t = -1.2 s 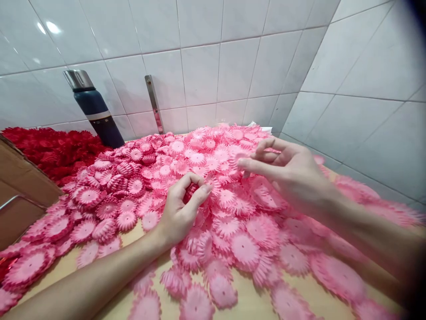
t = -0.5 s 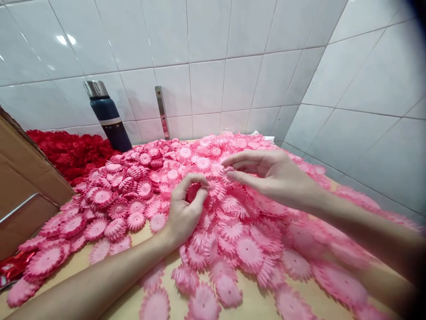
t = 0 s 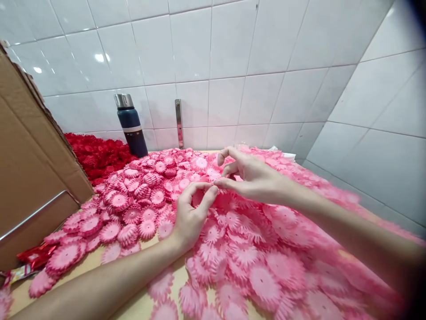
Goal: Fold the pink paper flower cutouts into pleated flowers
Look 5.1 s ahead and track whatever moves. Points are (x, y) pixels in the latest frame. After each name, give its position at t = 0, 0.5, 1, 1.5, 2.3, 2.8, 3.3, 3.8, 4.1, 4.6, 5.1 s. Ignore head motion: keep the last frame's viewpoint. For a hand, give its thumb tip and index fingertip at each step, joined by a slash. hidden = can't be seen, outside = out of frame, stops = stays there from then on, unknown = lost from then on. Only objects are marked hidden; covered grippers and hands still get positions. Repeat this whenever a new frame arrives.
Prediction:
small stack of pink flower cutouts: (202, 193) (205, 195) (214, 189) (213, 193) (219, 194) (217, 207) (205, 191) (214, 193) stops
pink paper flower cutout: hidden hidden hidden hidden hidden hidden (248, 177) (223, 195) hidden hidden hidden
left hand: (214, 189)/(216, 190) (223, 195)/(219, 195) (218, 193)/(219, 198) (220, 195)/(221, 195) (221, 196)/(222, 200) (226, 202)/(227, 210) (212, 190)/(213, 196) (213, 190)/(216, 202) (223, 196)/(220, 199) (218, 191)/(214, 209) (220, 194)/(218, 201)
right hand: (216, 182)/(219, 170) (212, 191)/(224, 182) (222, 192)/(222, 183) (221, 192)/(233, 174) (225, 206)/(235, 187) (255, 216)/(260, 192) (248, 183)/(242, 179) (223, 190)/(221, 193) (222, 187)/(219, 192) (227, 196)/(224, 201) (227, 194)/(225, 196)

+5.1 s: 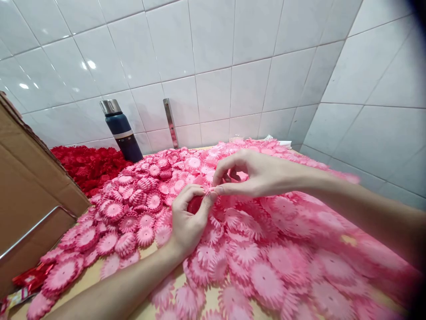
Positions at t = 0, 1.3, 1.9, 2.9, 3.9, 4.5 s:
small stack of pink flower cutouts: (207, 192) (210, 191) (210, 191) (210, 189) (199, 196) (202, 194)
left hand: (214, 193)/(212, 201) (213, 193)/(205, 190) (212, 192)/(210, 185) (215, 193)/(211, 190) (210, 190)/(209, 196) (209, 201)/(200, 181)
right hand: (219, 193)/(218, 196) (219, 195)/(214, 190) (216, 198)/(212, 191) (218, 189)/(210, 183) (218, 173)/(219, 166) (217, 201)/(211, 200)

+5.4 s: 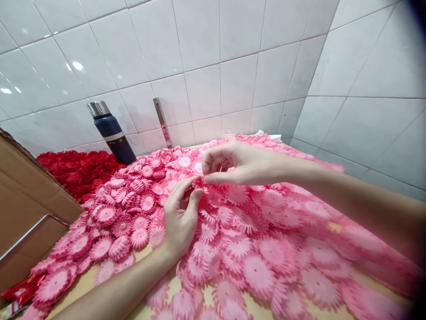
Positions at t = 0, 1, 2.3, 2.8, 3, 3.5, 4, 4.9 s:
left hand: (201, 190)/(201, 179) (206, 195)/(200, 175) (202, 189)/(194, 175) (204, 195)/(199, 180) stops
right hand: (209, 181)/(208, 180) (210, 183)/(208, 180) (215, 161)/(217, 153) (206, 185)/(206, 180) (205, 185)/(206, 180) (206, 184)/(206, 178) (206, 183)/(206, 177) (205, 185)/(206, 181)

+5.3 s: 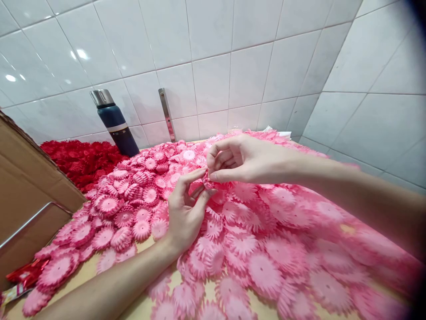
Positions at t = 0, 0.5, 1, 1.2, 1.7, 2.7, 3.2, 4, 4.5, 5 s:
small stack of pink flower cutouts: (208, 181) (202, 181) (192, 178) (196, 177) (206, 183) (199, 175) (202, 176) (200, 170) (195, 169) (195, 173)
pink paper flower cutout: hidden hidden (210, 182) (215, 175) hidden hidden hidden hidden hidden hidden
left hand: (211, 189)/(207, 174) (206, 186)/(201, 172) (196, 181)/(187, 171) (200, 181)/(189, 170) (210, 192)/(204, 171) (193, 173)/(200, 185) (197, 174)/(202, 185) (199, 175)/(194, 164) (199, 174)/(194, 164) (196, 173)/(201, 171)
right hand: (214, 180)/(212, 174) (222, 181)/(220, 174) (227, 185)/(225, 180) (229, 174)/(227, 175) (228, 171)/(225, 159) (204, 143)/(213, 144) unknown

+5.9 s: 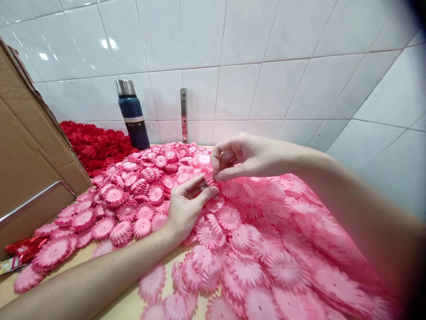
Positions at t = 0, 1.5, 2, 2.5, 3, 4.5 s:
left hand: (220, 188)/(216, 177) (216, 185)/(209, 168) (209, 181)/(204, 173) (219, 188)/(215, 180) (220, 187)/(212, 180) (215, 186)/(206, 172)
right hand: (219, 181)/(222, 178) (221, 175)/(222, 176) (225, 160)/(240, 155) (224, 177)/(223, 175) (227, 176)/(226, 173) (217, 174)/(213, 168)

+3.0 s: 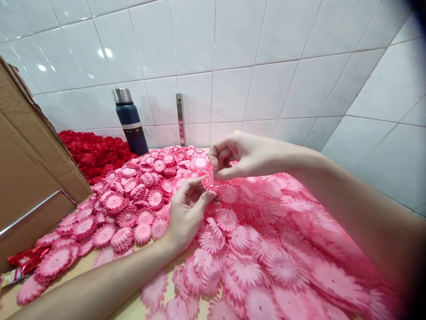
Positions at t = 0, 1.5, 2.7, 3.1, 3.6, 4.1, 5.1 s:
small stack of pink flower cutouts: (209, 181) (205, 181) (204, 181) (205, 181) (207, 181) (207, 183) (211, 194)
left hand: (217, 190)/(209, 183) (212, 189)/(203, 175) (210, 189)/(211, 190) (211, 189)/(213, 191) (213, 189)/(215, 192) (214, 190)/(213, 193) (212, 191)/(203, 186)
right hand: (223, 179)/(221, 176) (213, 177)/(210, 171) (212, 185)/(211, 179) (214, 187)/(211, 180) (219, 187)/(214, 180) (220, 181)/(213, 176) (229, 149)/(222, 146)

